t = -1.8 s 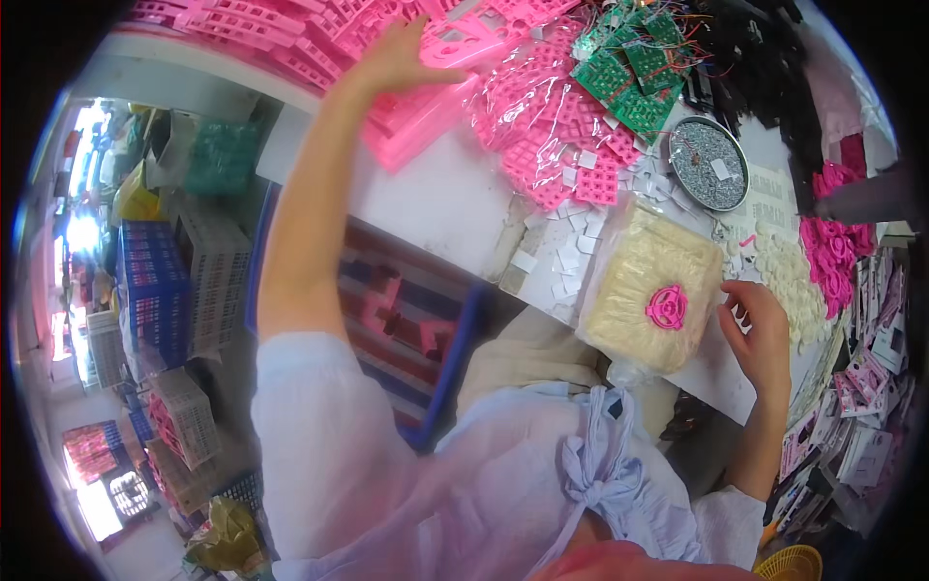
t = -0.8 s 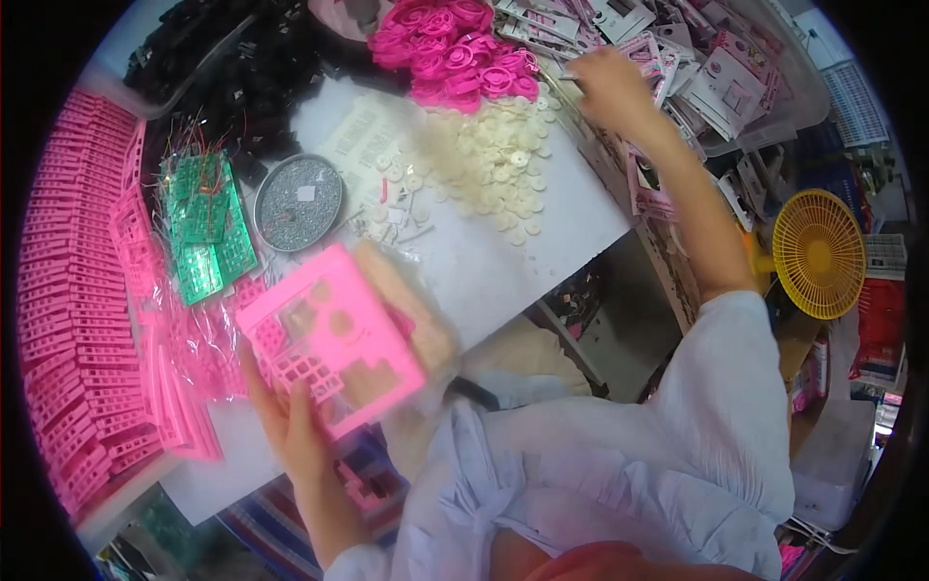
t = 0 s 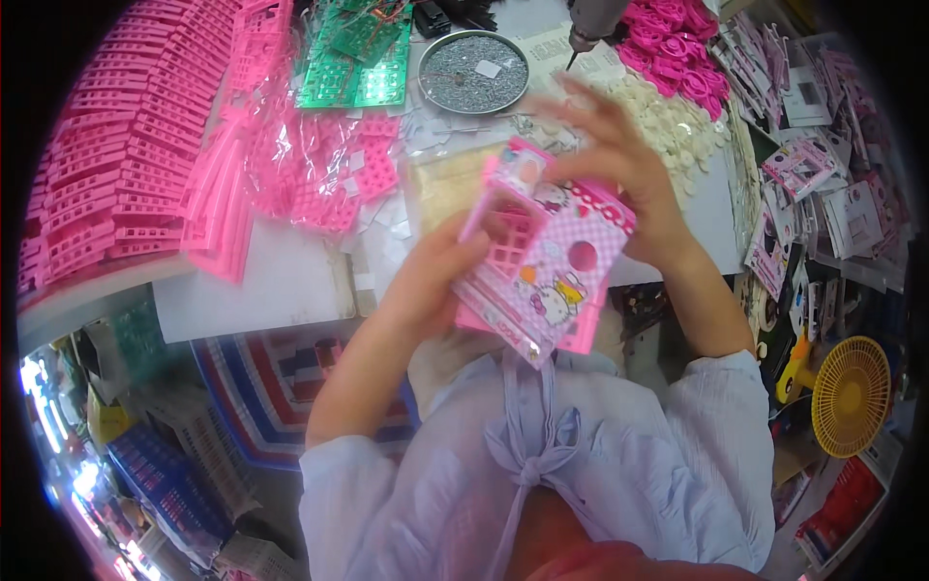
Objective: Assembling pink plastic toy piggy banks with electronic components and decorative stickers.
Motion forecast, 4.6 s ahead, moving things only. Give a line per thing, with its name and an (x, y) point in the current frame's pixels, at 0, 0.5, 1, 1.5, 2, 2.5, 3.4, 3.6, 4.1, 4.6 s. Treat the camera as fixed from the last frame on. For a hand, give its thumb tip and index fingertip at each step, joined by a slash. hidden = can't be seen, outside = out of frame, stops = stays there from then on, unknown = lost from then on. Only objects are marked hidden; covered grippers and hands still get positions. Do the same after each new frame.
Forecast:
pink plastic toy front panel: (520, 254) (503, 131) (476, 168) (472, 181) (455, 197) (394, 201) (408, 165) (426, 162) (468, 151) (494, 180)
Hello Kitty printed faceplate card: (549, 259) (431, 212) (450, 213) (445, 224) (448, 232) (397, 206) (409, 185) (426, 185) (461, 174) hidden
left hand: (470, 223)/(504, 217) (388, 248)/(353, 202) (449, 255)/(375, 193) (460, 259)/(381, 204) (419, 251)/(362, 197) (205, 125)/(301, 107) (270, 129)/(336, 123) (291, 123)/(351, 123) (354, 177)/(388, 197) (399, 214)/(399, 186)
right hand: (555, 194)/(544, 156) (502, 236)/(496, 167) (511, 265)/(478, 198) (494, 295)/(468, 202) (513, 276)/(478, 211) (502, 242)/(488, 142) (493, 225)/(489, 163) (501, 235)/(499, 173) (520, 235)/(518, 175) (550, 179)/(529, 140)

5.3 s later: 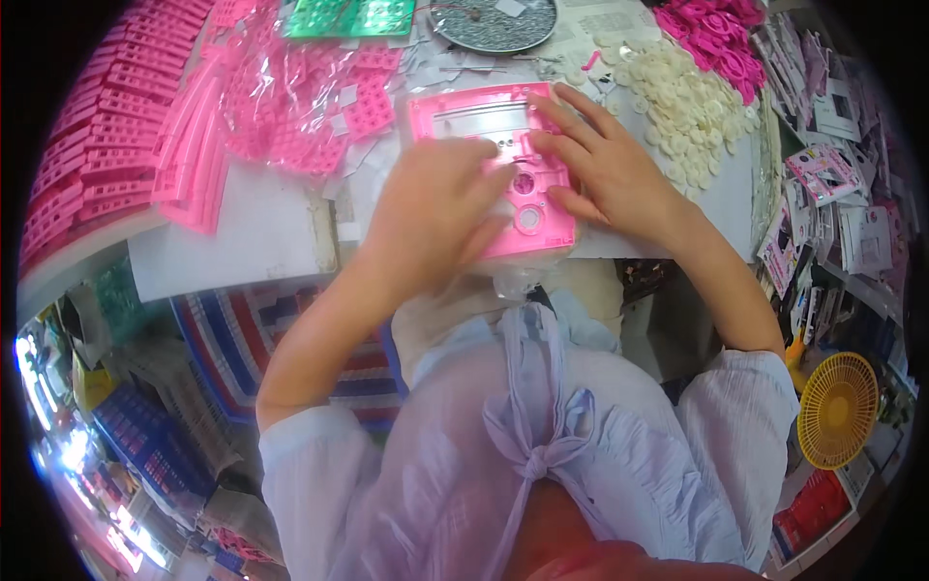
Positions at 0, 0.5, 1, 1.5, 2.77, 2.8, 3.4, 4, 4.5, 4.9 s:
gray electric screwdriver: hidden hidden hidden hidden hidden hidden (786, 109) (741, 165) (661, 170) (754, 105)
left hand: (493, 219)/(507, 181) (509, 226)/(528, 195) (512, 151)/(509, 184) (490, 211)/(493, 177) (484, 8)/(473, 15) (482, 7)/(471, 15) (527, 134)/(531, 120) (527, 213)/(520, 186) (504, 220)/(509, 213) (490, 221)/(509, 194)
right hand: (554, 187)/(537, 138) (638, 108)/(634, 94) (543, 188)/(534, 170) (532, 173)/(534, 156) unknown

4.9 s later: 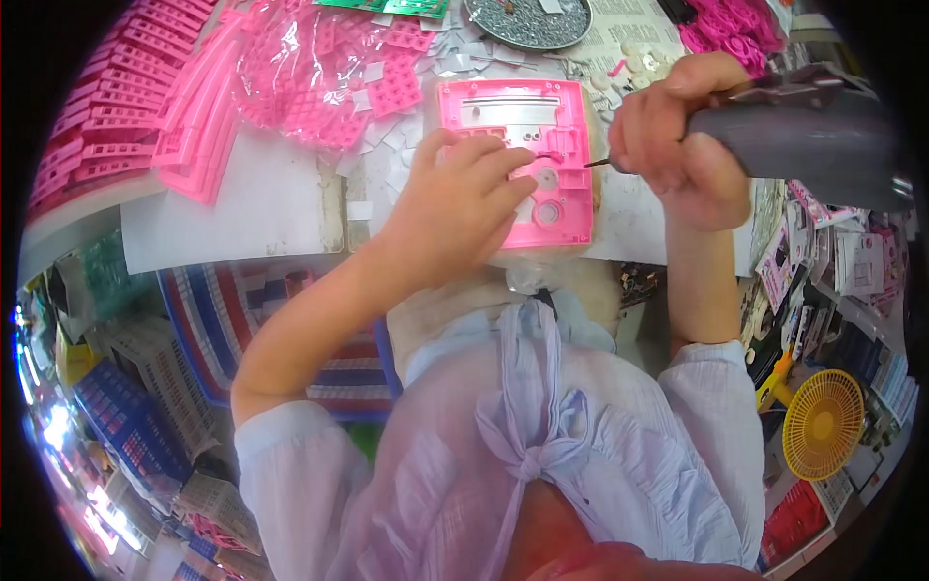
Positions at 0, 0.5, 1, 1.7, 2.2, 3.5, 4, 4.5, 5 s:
pink plastic toy front panel: (517, 163) (560, 168) (560, 168) (511, 161) (510, 154) (545, 178) (537, 158) (519, 155) (520, 152)
gray electric screwdriver: (791, 134) (675, 19) (712, 27) (752, 132) (713, 180) outside (800, 102) (777, 87) (761, 78)
left hand: (508, 214)/(530, 187) (608, 45)/outside (713, 81)/outside (517, 217)/(544, 190) (527, 218)/(540, 201) unknown
right hand: (692, 148)/(659, 65) (558, 43)/(568, 13) (576, 40)/outside (685, 144)/(665, 67) (558, 168)/(574, 141) (570, 5)/outside (705, 70)/(711, 48) (692, 71)/(699, 42) (682, 65)/(682, 38)

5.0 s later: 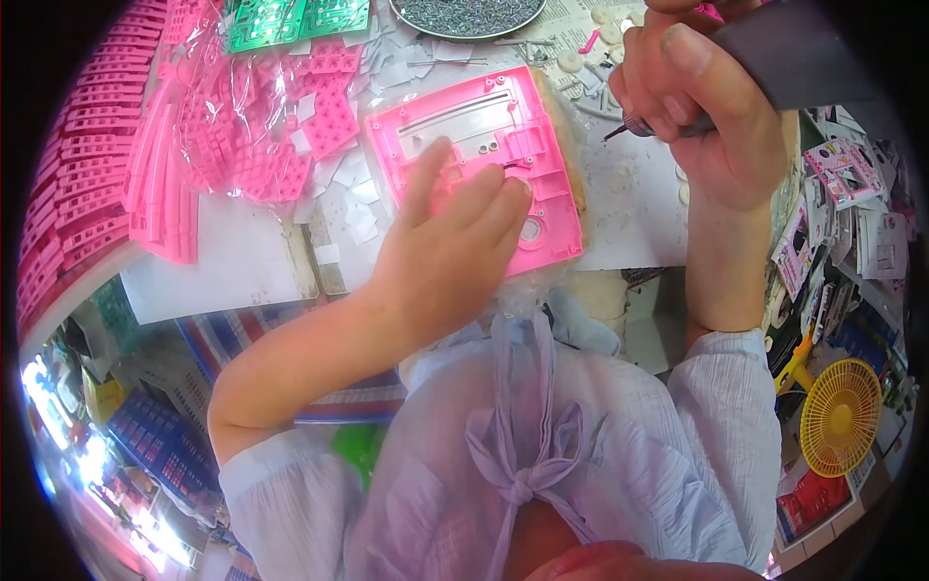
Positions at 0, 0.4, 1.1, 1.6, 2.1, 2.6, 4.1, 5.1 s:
pink plastic toy front panel: (479, 171) (508, 185) (492, 213) (492, 213) (492, 213) (492, 213) (478, 181) (482, 186)
gray electric screwdriver: (784, 61) outside hidden hidden hidden hidden (794, 145) (750, 154)
left hand: (490, 238)/(519, 196) (502, 201)/(518, 152) (603, 165)/(567, 2) (538, 174)/(541, 168) (590, 91)/outside (544, 146)/(593, 54) (495, 203)/(520, 185) (521, 172)/(516, 162)
right hand: (664, 47)/(662, 3) (560, 12)/outside (695, 5)/outside (724, 75)/outside outside (712, 26)/outside (674, 134)/(635, 37) (655, 157)/(612, 58)

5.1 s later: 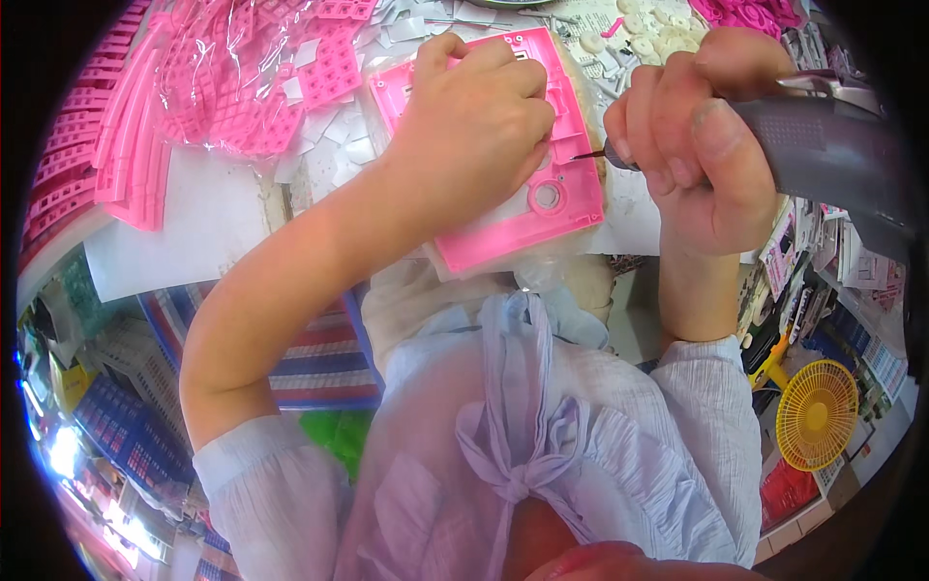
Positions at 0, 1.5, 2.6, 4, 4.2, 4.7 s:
gray electric screwdriver: (813, 148) (832, 61) hidden hidden hidden hidden
pink keypad button grid: hidden hidden (305, 85) hidden (450, 152) (450, 152)
left hand: (531, 145)/(529, 133) (313, 120)/(308, 106) (255, 95)/(304, 72) unknown

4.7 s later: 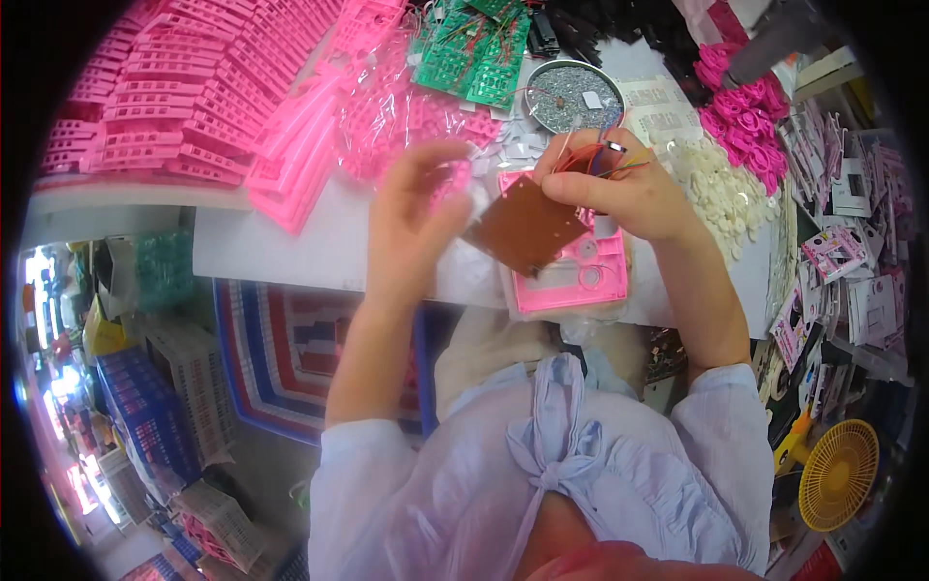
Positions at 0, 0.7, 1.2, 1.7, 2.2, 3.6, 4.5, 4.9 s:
brown-backed circuit board with wires: (525, 227) (500, 217) (601, 172) (617, 197) (631, 191) (624, 206) (630, 198) (627, 190)
left hand: (471, 207)/(465, 159) (498, 226)/(486, 177) (532, 510)/(580, 459) (543, 576)/(589, 549) (519, 482)/(541, 454) (518, 513)/(532, 504) (495, 497)/(494, 496) (516, 358)/(519, 361)
right hand: (547, 183)/(540, 185) (544, 208)/(547, 174) (645, 177)/(644, 158) (657, 198)/(654, 182) (680, 194)/(676, 167) (671, 201)/(667, 172) (682, 196)/(676, 170) (685, 190)/(680, 165)

